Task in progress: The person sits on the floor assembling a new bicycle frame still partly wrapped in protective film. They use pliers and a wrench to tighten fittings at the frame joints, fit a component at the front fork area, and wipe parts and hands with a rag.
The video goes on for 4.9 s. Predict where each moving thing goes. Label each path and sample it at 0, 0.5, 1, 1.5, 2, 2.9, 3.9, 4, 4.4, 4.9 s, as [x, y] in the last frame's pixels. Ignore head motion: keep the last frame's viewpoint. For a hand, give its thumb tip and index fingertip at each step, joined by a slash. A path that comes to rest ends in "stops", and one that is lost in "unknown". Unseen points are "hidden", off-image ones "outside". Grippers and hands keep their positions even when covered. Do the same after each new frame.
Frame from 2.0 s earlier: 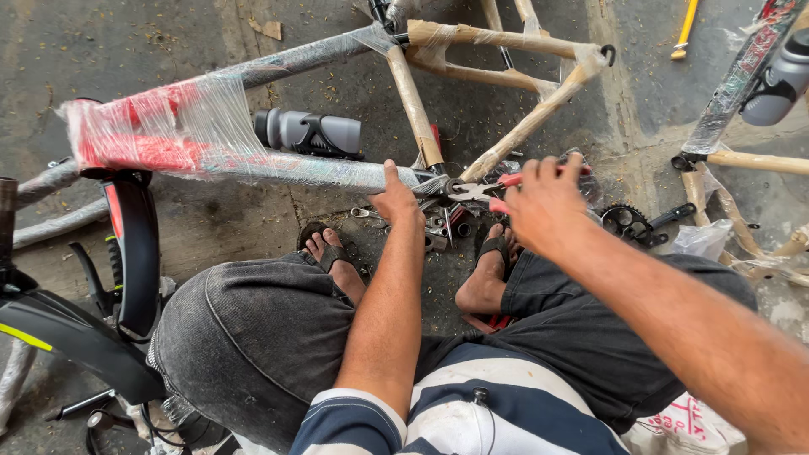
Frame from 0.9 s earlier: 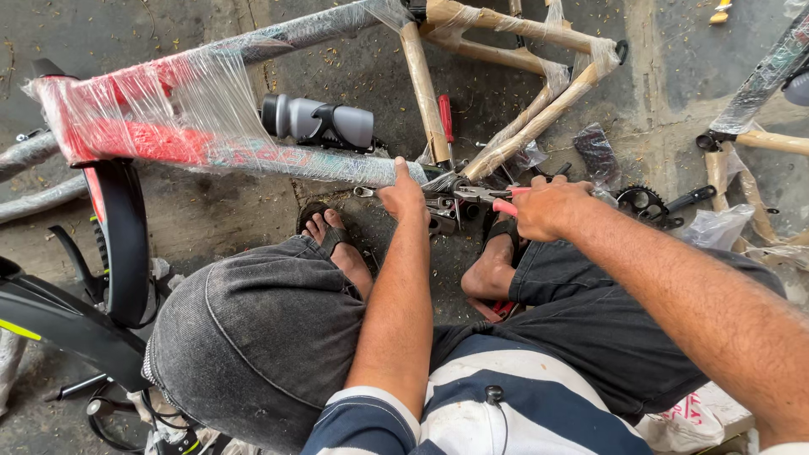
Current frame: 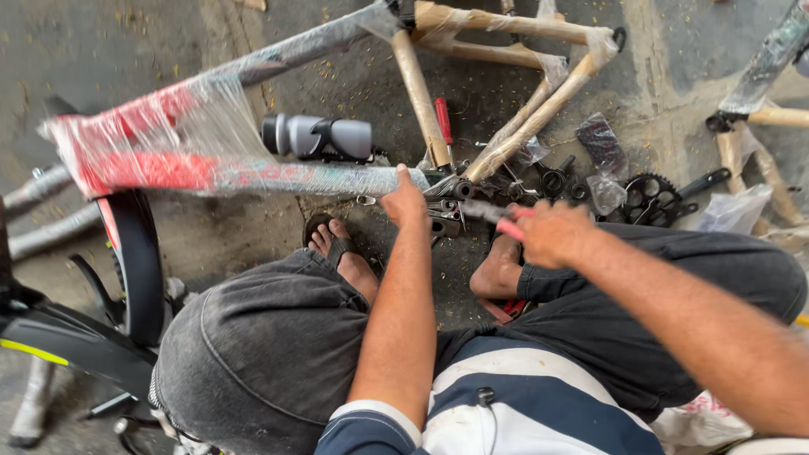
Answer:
plastic-wrapped red and grey bicycle frame: [316, 178] [354, 184] [371, 198] [384, 187] [400, 180] [365, 172] [375, 167] stops
small red-handled combination pliers: [503, 219] [452, 252] [482, 255] stops
red water-pump pliers with dark blue grips: hidden hidden hidden hidden hidden hidden hidden hidden [519, 138] [569, 158]
left hand: [402, 161]/[394, 188] [462, 190]/[431, 198] [450, 210]/[446, 200] [453, 209]/[454, 193] [486, 198]/[475, 187] [448, 184]/[431, 175] [601, 161]/[576, 143] [625, 155]/[602, 146] [556, 109]/[564, 106] [571, 137]/[575, 113]
right hand: [526, 246]/[521, 217] [452, 283]/[457, 262] outside [574, 299]/[580, 292] [563, 277]/[561, 272] [587, 258]/[577, 253] [565, 240]/[578, 215] [536, 245]/[541, 221] [546, 253]/[552, 227] [542, 227]/[530, 207]

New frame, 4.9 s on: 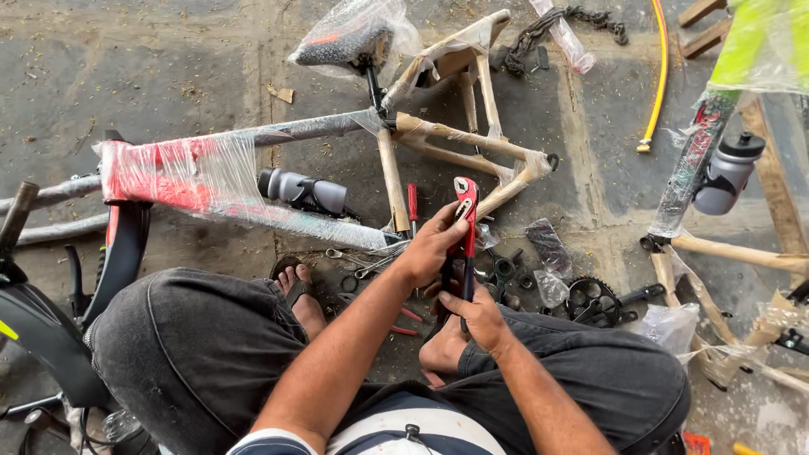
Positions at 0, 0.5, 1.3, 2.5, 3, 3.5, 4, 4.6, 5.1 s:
plastic-wrapped red and grey bicycle frame: [310, 224] [310, 224] [310, 224] [313, 227] [309, 218] [298, 210] stops
red water-pump pliers with dark blue grips: [466, 240] [476, 239] [476, 241] [464, 251] [446, 272] [443, 262] [444, 263] [442, 264] [449, 250]
left hand: [463, 221]/[472, 206] [456, 231]/[458, 223] [463, 233]/[463, 225] [391, 230]/[392, 252] [384, 213]/[383, 219] [380, 208]/[376, 212] [375, 205]/[373, 214] stops
right hand: [443, 297]/[437, 280] [488, 276]/[487, 251] [490, 280]/[488, 254] [460, 294]/[459, 303] [461, 315]/[467, 285] [458, 299]/[466, 276] [472, 304]/[483, 283] [459, 296]/[474, 273] [483, 263]/[482, 249]

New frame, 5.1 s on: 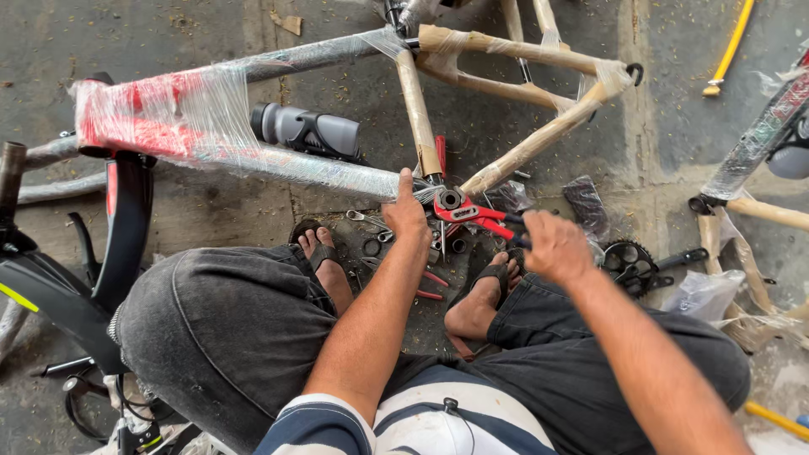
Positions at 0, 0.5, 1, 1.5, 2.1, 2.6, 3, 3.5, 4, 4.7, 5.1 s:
plastic-wrapped red and grey bicycle frame: [322, 171] [326, 173] [316, 171] [314, 171] [322, 169] [316, 169] [313, 163] [313, 146] [290, 144] [285, 119] [309, 130]
red water-pump pliers with dark blue grips: [489, 220] [492, 213] [469, 240] [472, 239] [485, 216] [470, 241] [487, 213] [502, 202] [577, 177] [578, 160] [590, 179]
left hand: [404, 168]/[401, 173] [405, 169]/[401, 181] [396, 171]/[397, 175] [397, 168]/[390, 176] [410, 168]/[397, 182] [405, 168]/[398, 177] [408, 161]/[403, 176] [403, 132]/[402, 151] [363, 124]/[373, 136] [364, 108]/[377, 117] [400, 177]/[394, 170]
right hand: [527, 235]/[528, 221] [538, 237]/[527, 210] [478, 280]/[507, 248] [476, 271]/[513, 241] [515, 235]/[523, 216] [486, 276]/[499, 258] [517, 228]/[518, 193] [486, 230]/[503, 204] [544, 198]/[534, 198] [545, 188]/[540, 183] [561, 214]/[547, 203]

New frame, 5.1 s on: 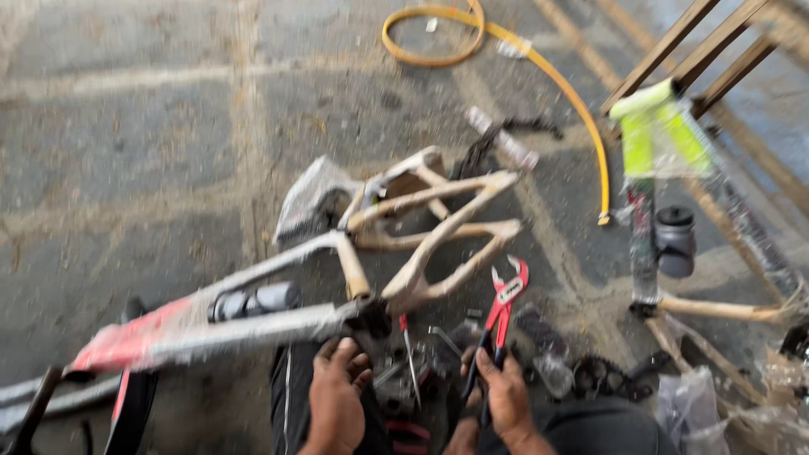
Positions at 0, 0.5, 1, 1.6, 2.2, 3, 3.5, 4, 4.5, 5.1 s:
plastic-wrapped red and grey bicycle frame: [265, 329] [258, 340] [258, 340] [258, 340] [332, 263] [376, 248] [258, 331] [220, 345] stops
red water-pump pliers with dark blue grips: [498, 318] [446, 349] [450, 361] [413, 318] [447, 322] [451, 351] [454, 370] [464, 370] stops
left hand: [344, 348]/[342, 343] [441, 347]/[449, 329] [430, 364]/[442, 347] [412, 320]/[421, 305] [363, 310]/[344, 286] [381, 282]/[369, 271] [376, 290]/[367, 292] [378, 344]/[358, 295] [365, 332]/[346, 305] [373, 347]/[347, 296]
right hand: [483, 352]/[475, 345] [444, 399]/[436, 378] [462, 388]/[443, 379] [439, 345]/[434, 330] [464, 356]/[462, 341] unknown

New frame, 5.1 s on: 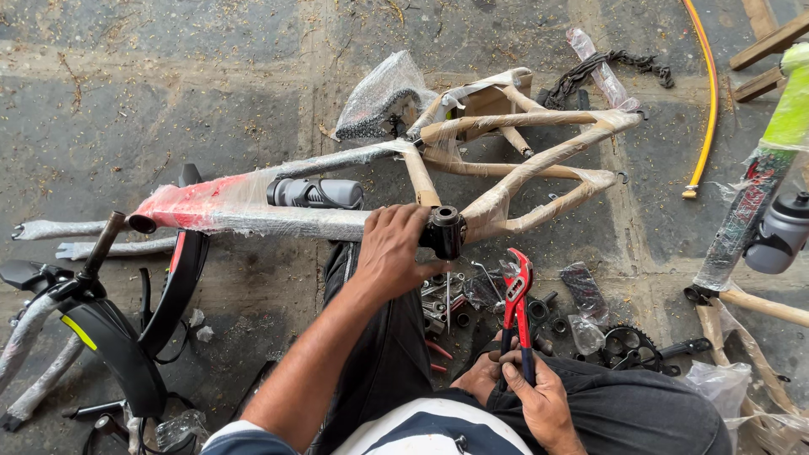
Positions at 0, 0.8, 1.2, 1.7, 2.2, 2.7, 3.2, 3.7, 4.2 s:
plastic-wrapped red and grey bicycle frame: [316, 224] [328, 251] [308, 260] stops
red water-pump pliers with dark blue grips: [516, 312] [571, 280] [504, 309] [474, 319] [449, 333] [436, 328] [421, 311] [404, 327] [402, 327]
left hand: [439, 264]/[424, 207] [407, 277]/[436, 237] [386, 285]/[407, 266] [388, 285]/[402, 261] [350, 263]/[330, 287] [352, 261]/[343, 285] [355, 262]/[343, 286] [358, 265]/[345, 287] [371, 267]/[342, 287]
right hand: [507, 366]/[499, 363] [547, 333]/[541, 325] [507, 362]/[502, 359] [476, 390]/[484, 370] [460, 395]/[457, 362] [461, 353]/[474, 337] [450, 334]/[453, 320] [424, 359]/[429, 330] [423, 359]/[431, 345]

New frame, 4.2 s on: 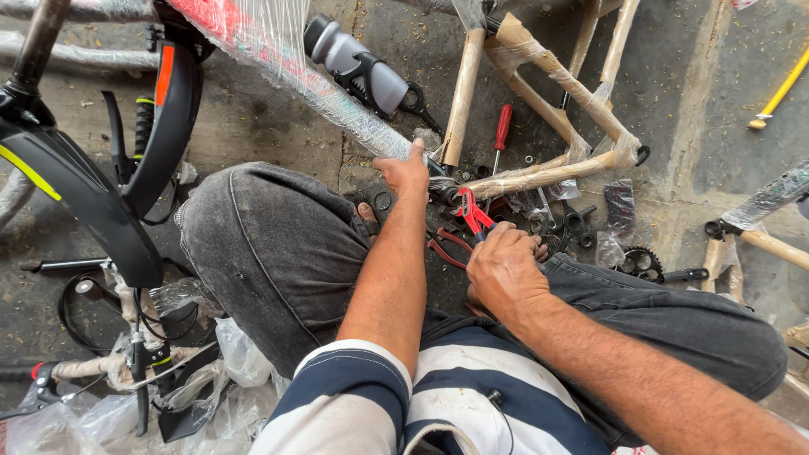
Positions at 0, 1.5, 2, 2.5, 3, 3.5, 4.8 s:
plastic-wrapped red and grey bicycle frame: [348, 114] [351, 113] [349, 115] [351, 113] [352, 116] [351, 112] [401, 51]
red water-pump pliers with dark blue grips: [478, 220] [492, 225] [491, 227] [493, 225] [493, 227] [492, 223] [729, 118]
left hand: [421, 141]/[377, 159] [422, 135]/[374, 154] [421, 138]/[381, 153] [424, 144]/[385, 155] [426, 144]/[387, 155] [426, 138]/[392, 153] [500, 56]/[495, 72]
right hand: [498, 258]/[511, 244] [514, 262]/[521, 259] [511, 266]/[515, 256] [512, 266]/[514, 261] [508, 261]/[512, 256] [516, 255]/[517, 242] [807, 190]/[790, 182]

